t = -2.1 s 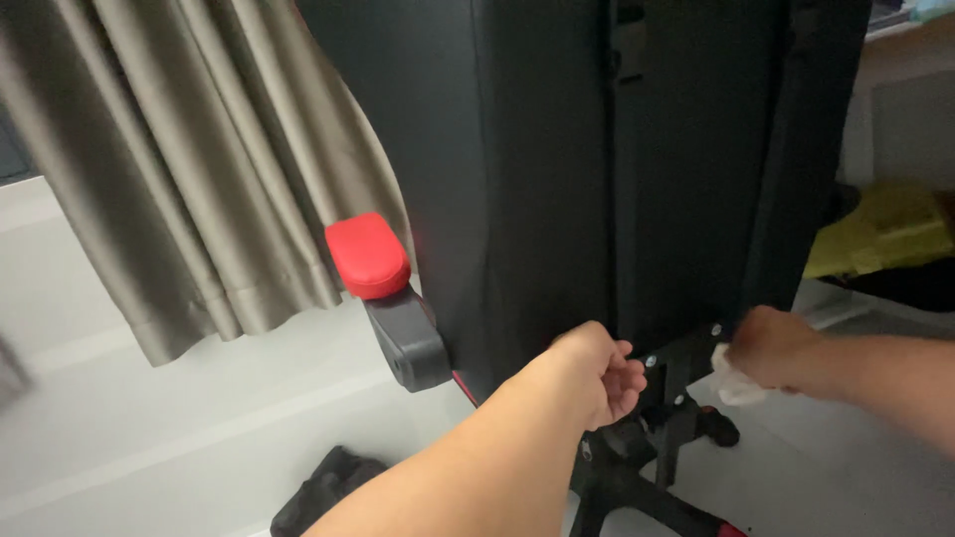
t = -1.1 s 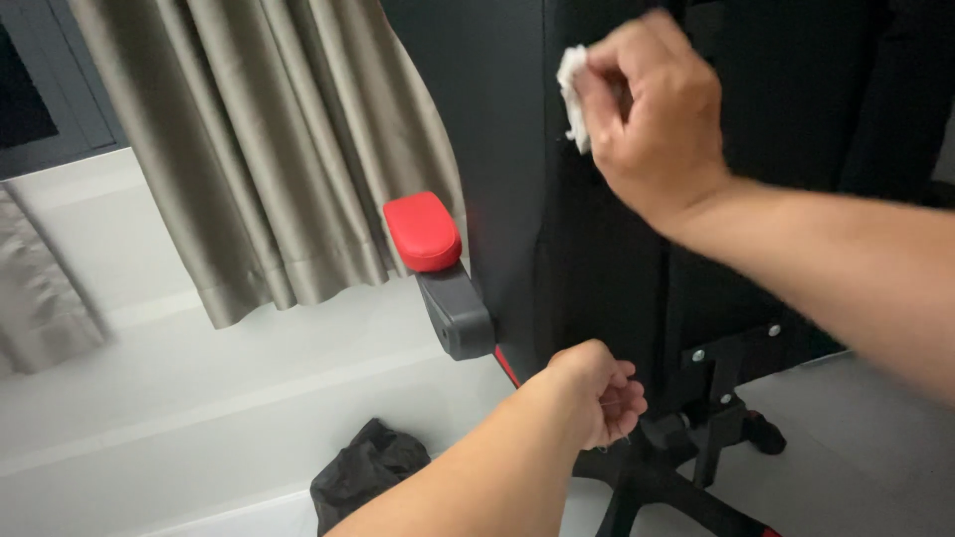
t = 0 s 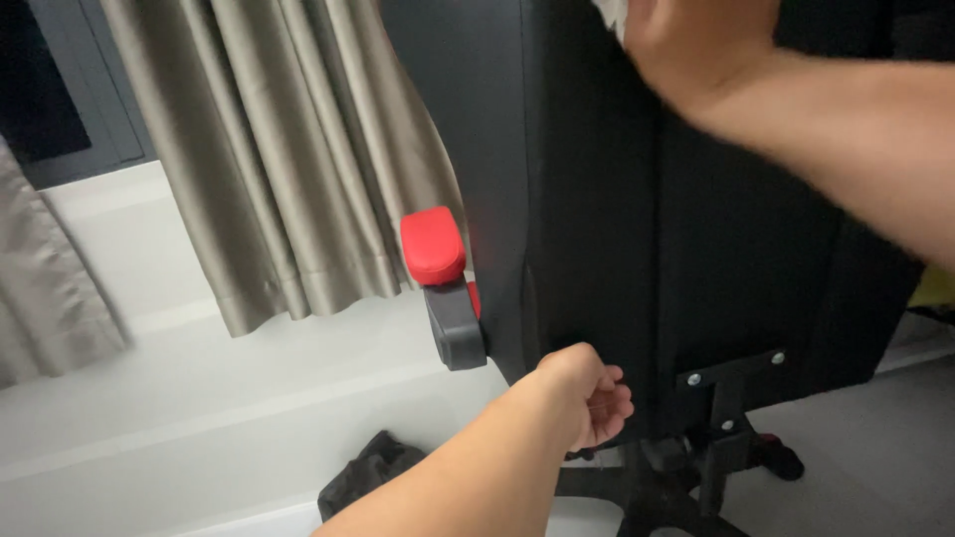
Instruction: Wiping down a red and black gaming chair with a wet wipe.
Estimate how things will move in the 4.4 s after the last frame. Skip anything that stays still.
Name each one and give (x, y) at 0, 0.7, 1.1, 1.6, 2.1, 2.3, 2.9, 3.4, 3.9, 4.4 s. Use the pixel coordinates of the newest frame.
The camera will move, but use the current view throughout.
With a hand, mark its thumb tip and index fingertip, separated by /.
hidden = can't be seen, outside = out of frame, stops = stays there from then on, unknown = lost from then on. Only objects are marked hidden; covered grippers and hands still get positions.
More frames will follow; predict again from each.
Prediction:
red and black gaming chair: (657, 261) (656, 255) (655, 241) (645, 256) (642, 257) (647, 253) (658, 257) (662, 268) (669, 277) (654, 307)
crumpled white wet wipe: (610, 15) (616, 140) (623, 323) (620, 368) (616, 348) (640, 363) (762, 328) (775, 347) (812, 344) (747, 409)
left hand: (603, 386)/(617, 376) (603, 392)/(617, 383) (609, 400)/(620, 392) (614, 396)/(625, 396) (624, 398)/(635, 398) (629, 416)/(645, 401) (676, 420)/(690, 403) (679, 431)/(695, 419) (692, 458)/(703, 451) (694, 467)/(707, 476)
right hand: (640, 21)/(645, 39) (622, 110)/(632, 119) (632, 318)/(618, 304) (637, 365)/(624, 353) (635, 346)/(634, 341) (657, 367)/(664, 362) (778, 335)/(762, 317) (792, 360)/(768, 337) (835, 339)/(830, 348) (756, 413)/(766, 418)

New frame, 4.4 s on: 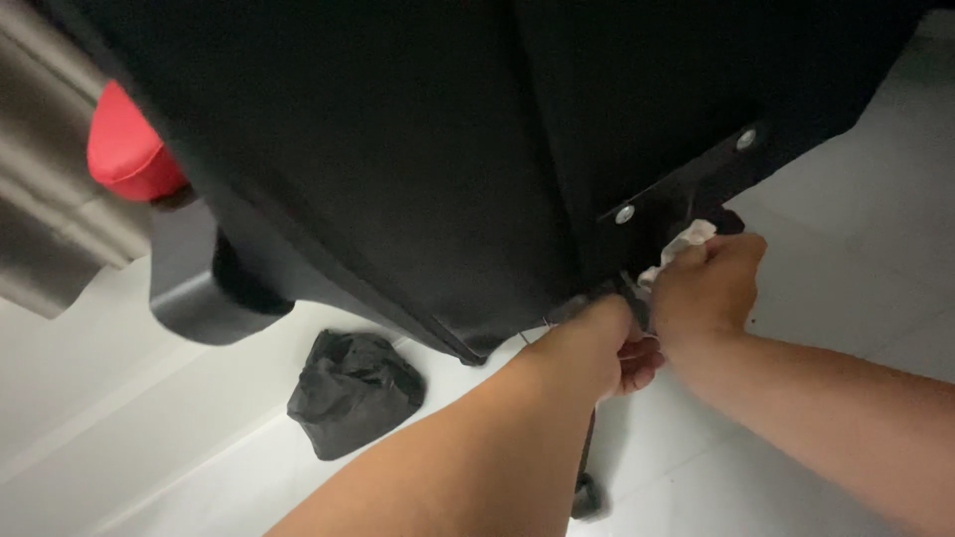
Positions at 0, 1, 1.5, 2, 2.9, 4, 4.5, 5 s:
red and black gaming chair: (530, 149) (532, 168) (521, 168) (521, 168) (521, 168) (521, 168) (528, 167) (520, 142)
crumpled white wet wipe: (680, 248) (647, 322) (620, 291) (592, 295) (628, 316) (701, 273) (700, 285) (732, 214)
left hand: (630, 330)/(646, 335) (624, 337)/(635, 336) (608, 292)/(627, 315) (587, 305)/(593, 309) (625, 325)/(628, 321) (635, 324)/(644, 326) (676, 311)/(686, 315) (702, 306)/(708, 316)
right hand: (692, 250)/(704, 251) (671, 311)/(664, 325) (619, 304)/(618, 315) (615, 314)/(606, 317) (647, 309)/(636, 329) (709, 262)/(709, 259) (702, 250)/(704, 256) (758, 188)/(747, 196)

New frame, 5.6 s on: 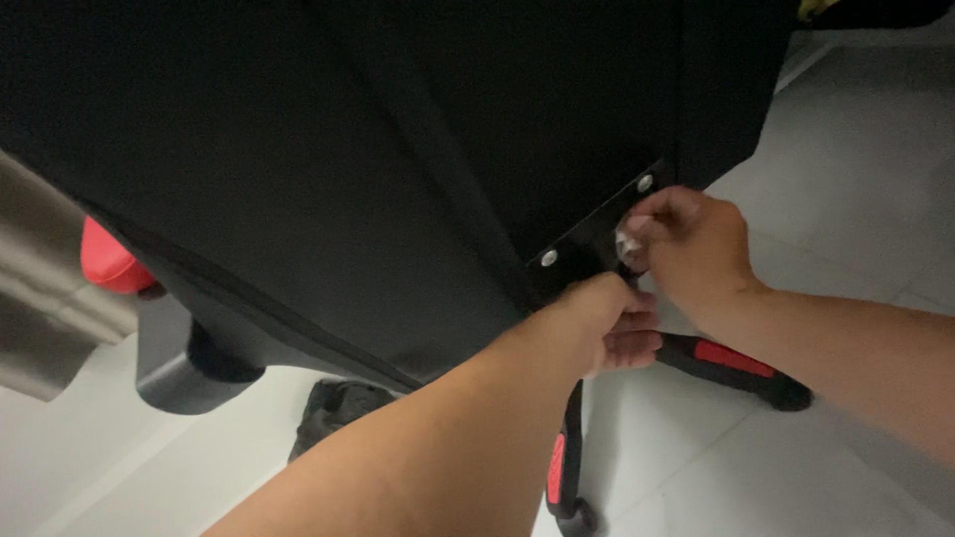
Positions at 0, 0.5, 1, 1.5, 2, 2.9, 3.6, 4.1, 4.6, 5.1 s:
red and black gaming chair: (455, 186) (451, 184) (364, 70) stops
crumpled white wet wipe: (627, 243) (668, 208) (724, 143) (750, 134) (732, 148) (578, 106) hidden hidden hidden hidden
left hand: (641, 295)/(654, 304) (644, 296)/(652, 301) (692, 259)/(699, 270) (749, 236)/(723, 248) (701, 201)/(677, 172) (596, 125)/(574, 106) (530, 194)/(538, 200) (550, 192)/(558, 192) (593, 28)/(599, 40) outside
right hand: (648, 215)/(638, 217) (693, 192)/(685, 197) (743, 143)/(743, 144) (763, 117)/(770, 138) (757, 136)/(781, 158) (638, 102)/(598, 127) (622, 193)/(603, 203) (629, 216)/(604, 226) (657, 214)/(632, 223) (667, 211)/(642, 223)

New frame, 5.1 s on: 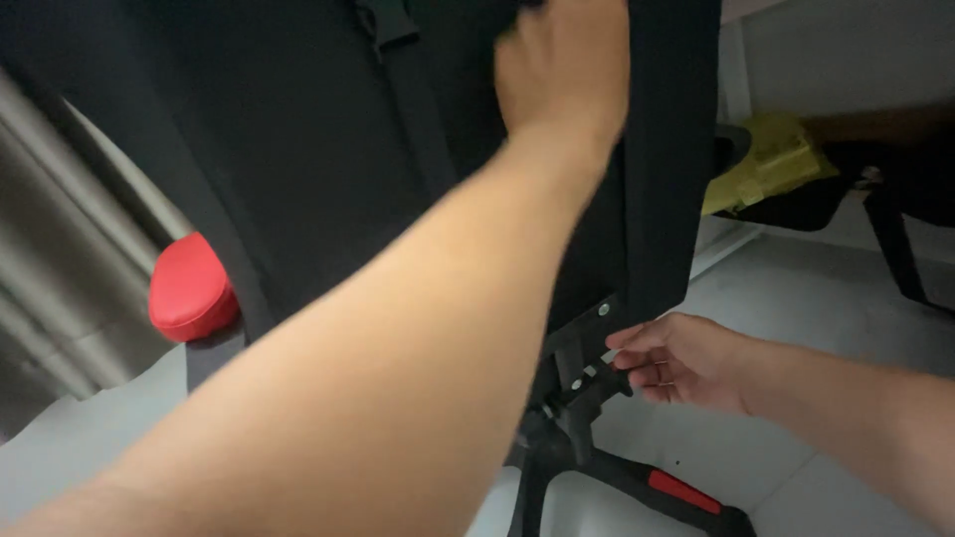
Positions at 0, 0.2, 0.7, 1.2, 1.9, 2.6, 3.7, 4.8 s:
crumpled white wet wipe: hidden hidden hidden hidden hidden hidden (601, 243) (575, 282)
white wet wipe: hidden hidden hidden hidden hidden outside (552, 236) (436, 210)
left hand: (587, 16)/(593, 31) (608, 268)/(606, 274) (609, 137)/(614, 129) (563, 169)/(563, 166) outside outside (554, 241)/(578, 239) (431, 198)/(414, 191)
right hand: (631, 341)/(610, 348) (631, 343)/(609, 351) (628, 347)/(605, 356) (645, 324)/(623, 317) (838, 90)/(820, 116) (880, 115)/(859, 125) (572, 256)/(566, 231) (559, 245)/(545, 221)

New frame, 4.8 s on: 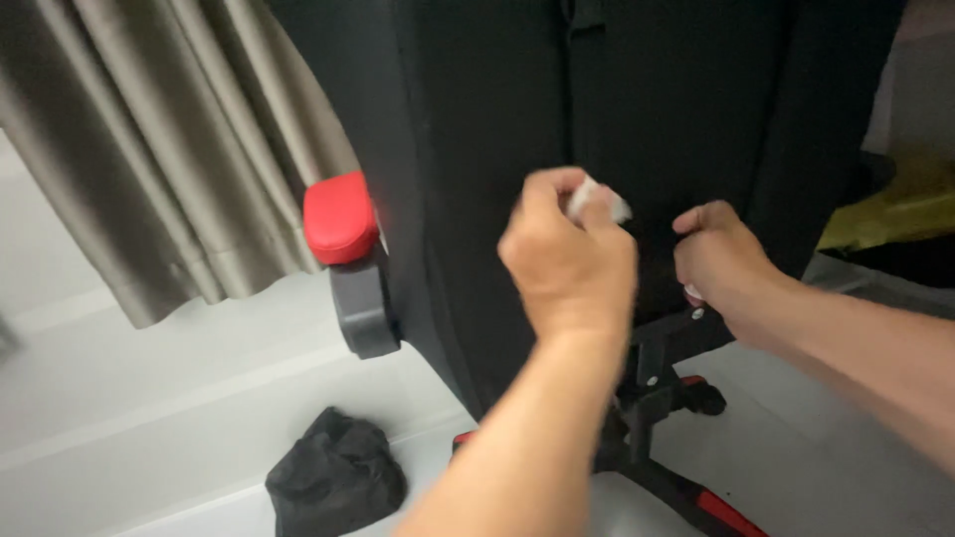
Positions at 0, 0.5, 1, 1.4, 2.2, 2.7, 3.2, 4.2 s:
crumpled white wet wipe: (694, 292) (676, 202) (622, 275) (616, 176) (617, 297) (574, 152) (612, 121) hidden
left hand: (594, 190)/(580, 181) (561, 309)/(565, 298) (561, 202)/(569, 199) (578, 145)/(577, 90) (573, 122)/(574, 70) (546, 168)/(542, 146) (583, 319)/(584, 262) (581, 212)/(586, 202)
right hand: (685, 254)/(673, 228) (675, 215)/(681, 194) (640, 265)/(630, 261) (621, 184)/(615, 172) (630, 295)/(623, 299) (603, 148)/(586, 143) (639, 132)/(637, 130) (616, 274)/(594, 260)

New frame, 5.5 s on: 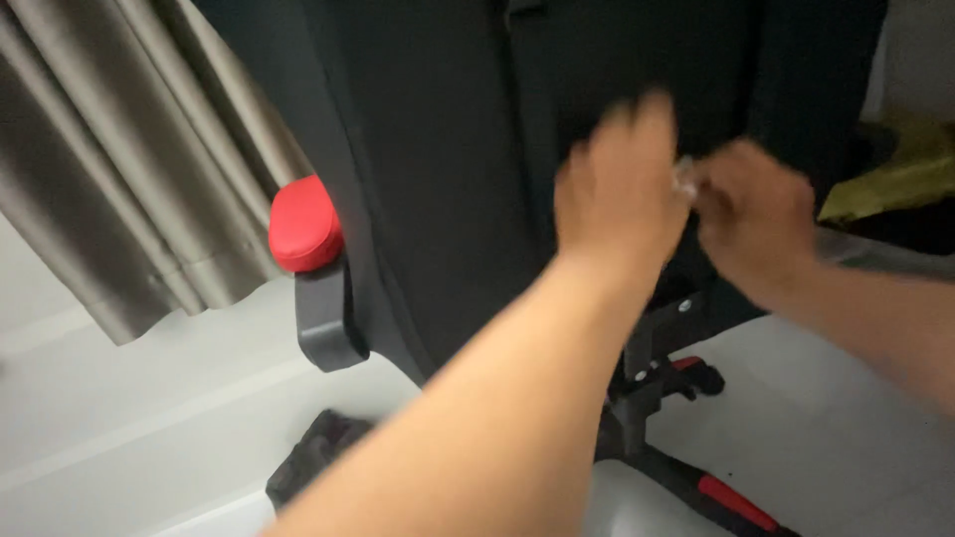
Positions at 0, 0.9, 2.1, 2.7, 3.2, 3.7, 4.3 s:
red and black gaming chair: (552, 209) (552, 209) (552, 209) (554, 228) (562, 217) stops
crumpled white wet wipe: (685, 179) (710, 291) hidden hidden (676, 252) (634, 260) (682, 269)
white wet wipe: hidden hidden hidden hidden hidden (597, 258) (614, 303)
left hand: (679, 176)/(657, 119) (742, 121)/(734, 64) (811, 169)/(803, 165) (732, 233)/(726, 200) (648, 247)/(633, 210) (570, 265)/(572, 249) (581, 306)/(582, 291)
right hand: (710, 191)/(693, 183) (737, 296)/(719, 295) (786, 227)/(767, 239) (715, 245)/(706, 258) (672, 250)/(669, 249) (635, 269)/(628, 253) (699, 276)/(676, 261)

